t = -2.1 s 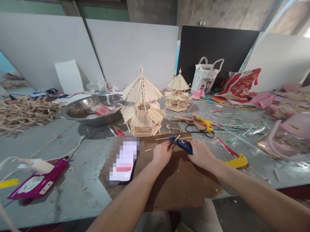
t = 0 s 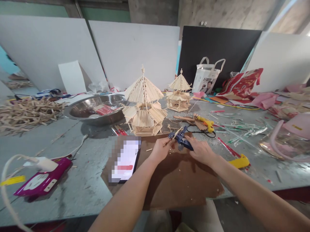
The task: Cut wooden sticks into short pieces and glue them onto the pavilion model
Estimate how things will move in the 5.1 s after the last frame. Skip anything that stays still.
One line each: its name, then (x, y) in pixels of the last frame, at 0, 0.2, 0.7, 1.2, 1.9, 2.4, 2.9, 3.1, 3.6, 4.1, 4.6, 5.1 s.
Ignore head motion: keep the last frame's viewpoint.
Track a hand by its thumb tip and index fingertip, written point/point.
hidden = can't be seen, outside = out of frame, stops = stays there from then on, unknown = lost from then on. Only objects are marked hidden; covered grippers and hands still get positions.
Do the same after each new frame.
thin wooden stick: (175, 136) (174, 136) (175, 138) (173, 143) (174, 144) (171, 140) (170, 139) (171, 139) (172, 140) (173, 139) (177, 142) (178, 142)
left hand: (175, 141)/(174, 149) (175, 140)/(176, 147) (176, 142)/(176, 148) (172, 145)/(172, 146) (175, 145)/(173, 151) (173, 137)/(173, 143) (172, 138)/(173, 137) (174, 138)/(173, 139) (173, 139)/(172, 139) (172, 139)/(173, 137) (177, 140)/(177, 140) (178, 141)/(178, 141)
right hand: (192, 148)/(185, 136) (192, 144)/(190, 133) (182, 139)/(180, 131) (176, 143)/(178, 144) (177, 144)/(178, 148) (184, 136)/(181, 139) (181, 143)/(177, 138) (180, 143)/(177, 144) (181, 146)/(179, 146) (184, 145)/(184, 147) (182, 143)/(181, 137) (181, 144)/(179, 144)

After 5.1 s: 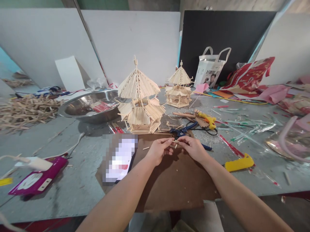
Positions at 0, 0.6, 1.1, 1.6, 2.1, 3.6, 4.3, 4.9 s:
thin wooden stick: (175, 141) (175, 141) (173, 141) (172, 143) (174, 146) (174, 145) (174, 144) (167, 136)
left hand: (174, 140)/(175, 140) (176, 142)/(176, 139) (176, 140)/(175, 144) (176, 143)/(174, 147) (177, 150)/(175, 155) (176, 146)/(178, 148) (177, 145)/(177, 150) (168, 138)/(169, 142)
right hand: (179, 143)/(176, 143) (177, 141)/(177, 143) (176, 141)/(176, 143) (175, 149)/(173, 144) (175, 147)/(175, 145) (177, 143)/(177, 143) (177, 142)/(177, 143) (194, 144)/(192, 142)

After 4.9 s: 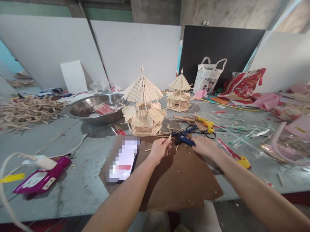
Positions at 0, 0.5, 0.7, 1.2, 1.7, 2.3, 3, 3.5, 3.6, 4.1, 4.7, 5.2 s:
blue-handled cutter: (185, 139) (196, 122) (200, 126) (198, 130) (205, 130) (185, 144) (184, 144) (183, 143) (183, 144) (182, 146) (181, 146) (180, 145)
thin wooden stick: (169, 138) (169, 139) (168, 138) (170, 137) (173, 140) (176, 142) (175, 142) (173, 140) (173, 140) (172, 142) stops
left hand: (170, 140)/(171, 144) (171, 139)/(171, 142) (172, 140)/(172, 142) (174, 140)/(173, 142) (175, 143)/(175, 149) (177, 145)/(176, 150) (177, 144)/(174, 149) (175, 143)/(174, 148) (175, 142)/(174, 147) (173, 142)/(172, 148) (172, 143)/(173, 148) (171, 146)/(170, 149)
right hand: (194, 146)/(193, 144) (196, 132)/(199, 132) (197, 132)/(195, 132) (193, 145)/(190, 140) (195, 140)/(195, 133) (192, 152)/(185, 138) (192, 152)/(185, 142) (186, 150)/(187, 147) (185, 149)/(187, 148) (177, 141)/(188, 156) (177, 137)/(187, 156) (177, 151)/(186, 155)

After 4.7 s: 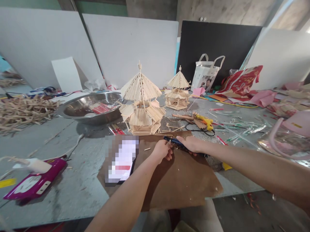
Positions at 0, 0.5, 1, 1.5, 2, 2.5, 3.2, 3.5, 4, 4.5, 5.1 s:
thin wooden stick: (170, 140) (169, 141) (170, 138) (168, 137) (171, 137) (170, 135) (169, 134) (169, 134) (170, 136) (172, 136) (172, 137)
left hand: (172, 142)/(172, 146) (170, 145)/(170, 148) (169, 143)/(168, 140) (169, 140)/(168, 142) (172, 138)/(174, 146) (170, 137)/(171, 145) (170, 136)/(170, 143) (169, 136)/(170, 142) (170, 137)/(170, 143) (171, 138)/(170, 145) (172, 138)/(171, 146)
right hand: (176, 136)/(187, 154) (177, 149)/(186, 154) (183, 148)/(188, 152) (183, 149)/(183, 148) (187, 148)/(184, 145) (187, 148)/(184, 145) (188, 150)/(180, 147) (187, 149)/(180, 146) (187, 148)/(180, 138) (188, 147)/(183, 138) (187, 147)/(183, 138)

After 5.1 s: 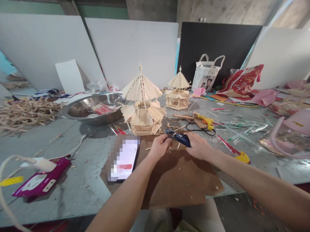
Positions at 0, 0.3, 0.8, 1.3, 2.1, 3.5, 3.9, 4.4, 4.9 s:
left hand: (173, 138)/(171, 145) (174, 139)/(172, 146) (175, 141)/(173, 146) (173, 142)/(171, 149) (170, 141)/(172, 144) (172, 142)/(173, 148) (168, 146)/(169, 148) (170, 143)/(170, 145) (170, 142)/(173, 145)
right hand: (188, 147)/(183, 137) (188, 147)/(185, 139) (180, 146)/(186, 145) (177, 139)/(187, 151) (183, 148)/(184, 147) (182, 148)/(187, 146) (176, 147)/(185, 149) (181, 148)/(184, 150) (183, 146)/(184, 143)

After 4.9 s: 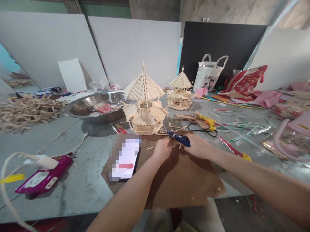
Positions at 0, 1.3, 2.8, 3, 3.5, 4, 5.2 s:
blue-handled cutter: (182, 139) hidden (194, 134) (196, 134) stops
thin wooden stick: (171, 139) (174, 141) (165, 135) (162, 132) (161, 131) hidden hidden
left hand: (172, 142)/(174, 145) (177, 142)/(174, 152) (168, 134)/(168, 140) (166, 132)/(168, 135) (164, 130)/(164, 136) (163, 138)/(162, 143) (155, 140)/(156, 141)

